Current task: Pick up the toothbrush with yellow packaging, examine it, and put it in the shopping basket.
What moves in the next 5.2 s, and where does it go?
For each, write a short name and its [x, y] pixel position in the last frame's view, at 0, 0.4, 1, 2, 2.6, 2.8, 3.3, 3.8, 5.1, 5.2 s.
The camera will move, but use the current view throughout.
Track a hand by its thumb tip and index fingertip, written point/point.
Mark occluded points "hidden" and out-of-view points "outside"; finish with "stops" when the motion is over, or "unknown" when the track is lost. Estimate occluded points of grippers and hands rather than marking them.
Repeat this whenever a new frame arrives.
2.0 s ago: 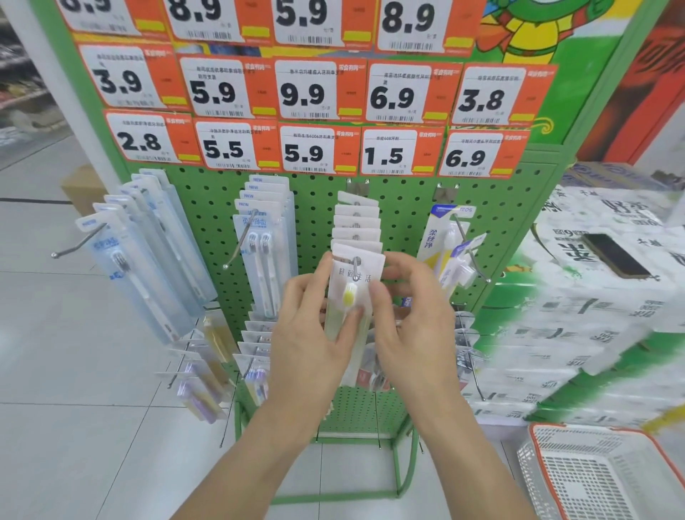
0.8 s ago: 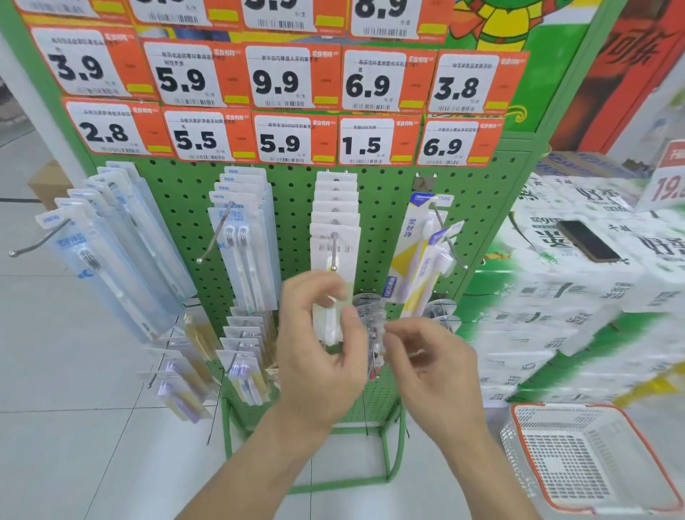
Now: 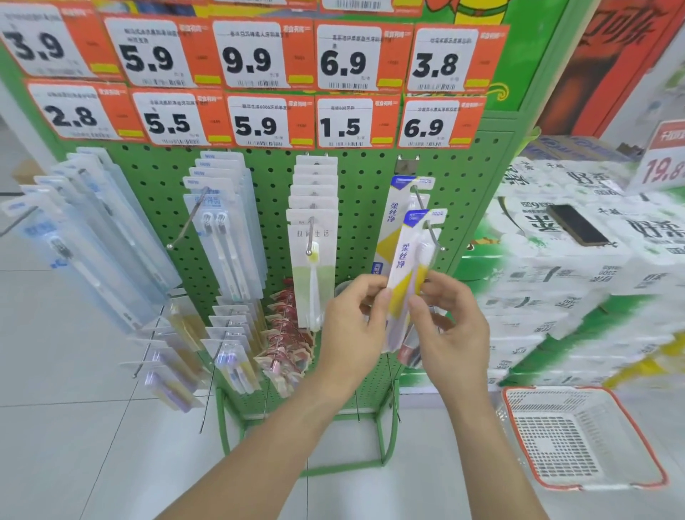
toothbrush in yellow and white FROG pack: [408, 279] [424, 312] [423, 347] [273, 431] [238, 418] [241, 408] [245, 415] [250, 412] [264, 430] [265, 424]
left hand: [385, 289]/[391, 283] [393, 315]/[404, 308] [393, 344]/[401, 336] [251, 380]/[251, 374] [224, 376]/[218, 367] [225, 370]/[218, 365] [232, 373]/[226, 357] [234, 360]/[229, 354] [254, 374]/[248, 360] [267, 378]/[256, 361]
right hand: [415, 297]/[427, 273] [433, 318]/[436, 307] [434, 352]/[431, 335] [333, 475]/[333, 450] [313, 448]/[324, 453] [315, 451]/[315, 433] [308, 466]/[314, 441] [309, 460]/[317, 448] [303, 469]/[309, 427] [302, 457]/[309, 420]

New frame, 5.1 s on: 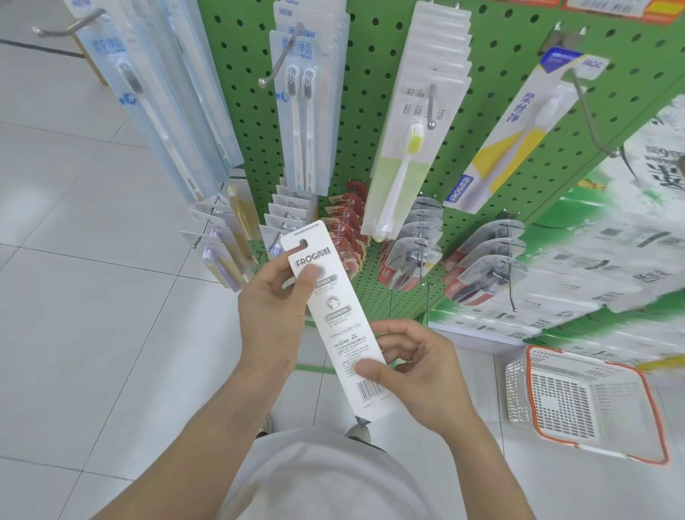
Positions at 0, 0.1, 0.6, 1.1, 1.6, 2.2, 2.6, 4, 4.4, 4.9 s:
toothbrush in yellow and white FROG pack: [340, 321] [340, 315] [325, 311] [339, 292] [332, 287] [446, 261] [496, 264] [542, 237] [564, 208] [563, 210]
left hand: [315, 268]/[311, 253] [328, 275]/[320, 256] [316, 276]/[300, 248] [355, 318]/[340, 276] [335, 281]/[351, 293] [462, 248]/[459, 226] [519, 245]/[522, 227] [559, 178]/[595, 138] [564, 149]/[603, 128] [562, 146]/[595, 127]
right hand: [353, 367]/[365, 332] [354, 357]/[366, 325] [339, 389]/[345, 338] [353, 349]/[350, 324] [360, 343]/[367, 299] [437, 320]/[428, 305] [486, 294]/[504, 264] [531, 257]/[517, 248] [592, 200]/[592, 180] [611, 58]/[619, 34]

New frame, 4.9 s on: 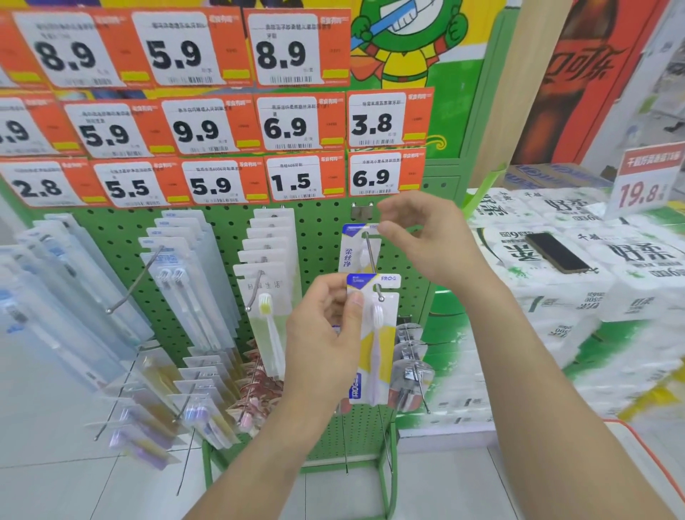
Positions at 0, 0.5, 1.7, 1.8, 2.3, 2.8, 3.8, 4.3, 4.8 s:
toothbrush in yellow and white FROG pack: [372, 339] [369, 329] [335, 297] [325, 307] [325, 429] [284, 500] [210, 488] [203, 485] [230, 475]
toothbrush in yellow and white FROG pack: [359, 258] [357, 258] [369, 324] [367, 329] [371, 319] [363, 313] stops
left hand: [360, 291]/[365, 280] [358, 287]/[366, 280] [323, 294]/[334, 283] [317, 305]/[327, 299] [314, 383]/[316, 359] [254, 432]/[251, 408] [183, 471]/[188, 456] [182, 471]/[186, 460] [216, 461]/[213, 450]
right hand: [381, 223]/[378, 211] [368, 228]/[364, 224] [401, 225]/[391, 224] [396, 248]/[390, 243] [384, 258]/[384, 253] [277, 489]/[279, 468] outside outside outside/[245, 503]

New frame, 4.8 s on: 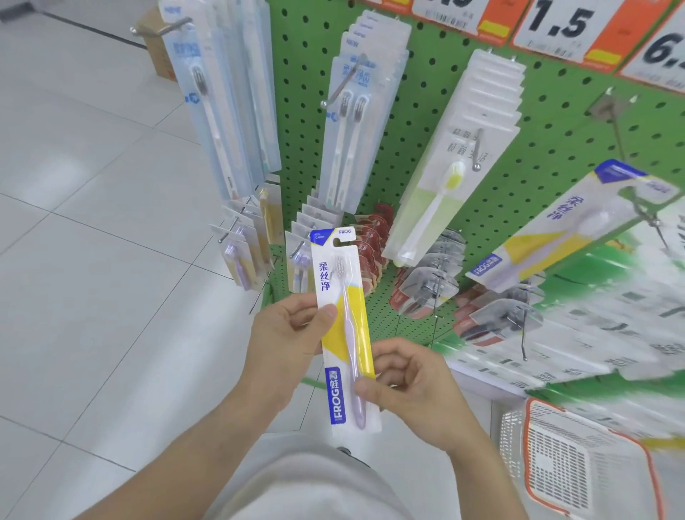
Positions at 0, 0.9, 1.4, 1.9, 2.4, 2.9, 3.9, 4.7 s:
toothbrush in yellow and white FROG pack: [346, 327] [338, 344] [341, 350] [337, 342] [337, 338] [316, 329] [266, 332] outside
left hand: [332, 309]/[330, 299] [321, 308]/[313, 272] [319, 289]/[311, 277] [306, 275]/[309, 271] [312, 282]/[315, 268] [295, 287]/[293, 265] [279, 330]/[275, 297] outside
right hand: [349, 385]/[358, 356] [356, 368]/[360, 344] [362, 370]/[363, 348] [358, 367]/[357, 352] [356, 366]/[356, 348] [332, 373]/[330, 355] [281, 405]/[280, 374] outside

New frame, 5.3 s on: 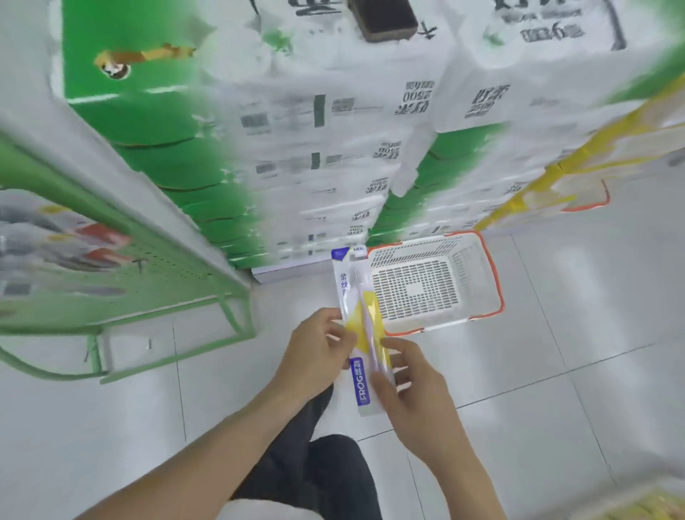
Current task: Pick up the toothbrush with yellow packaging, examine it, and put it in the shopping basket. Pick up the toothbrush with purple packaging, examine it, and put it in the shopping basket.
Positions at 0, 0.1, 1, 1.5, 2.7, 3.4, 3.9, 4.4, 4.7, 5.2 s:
toothbrush in yellow and white FROG pack: [363, 328] [389, 297] [405, 286] [388, 292] [401, 383] hidden hidden hidden hidden hidden
left hand: [352, 329]/[354, 318] [374, 309]/[374, 295] [389, 310]/[380, 297] [380, 320]/[378, 306] [347, 509]/[347, 501] outside outside outside outside outside
right hand: [374, 370]/[379, 343] [393, 338]/[396, 313] [405, 303]/[408, 305] [392, 306]/[393, 306] [386, 487]/[384, 480] outside outside outside outside outside

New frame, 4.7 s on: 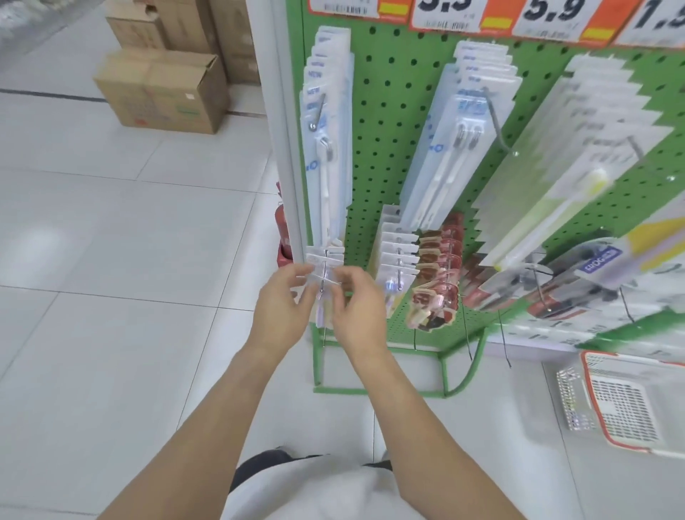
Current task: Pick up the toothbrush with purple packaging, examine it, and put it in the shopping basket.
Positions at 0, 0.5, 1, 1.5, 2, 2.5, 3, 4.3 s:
purple toothbrush in cream and white pack: [322, 295] [321, 322] [349, 372] [372, 376] [368, 357] [366, 364] [358, 379] [361, 381]
left hand: [313, 280]/[314, 267] [300, 292]/[307, 292] [320, 328]/[326, 323] [351, 353]/[358, 354] [350, 349]/[350, 339] [349, 341]/[346, 335] [319, 330]/[329, 337] [312, 337]/[330, 328]
right hand: [338, 284]/[332, 273] [335, 290]/[325, 283] [365, 352]/[360, 339] [387, 342]/[384, 338] [388, 358]/[384, 348] [389, 378]/[383, 357] [375, 400]/[374, 378] [382, 410]/[379, 374]

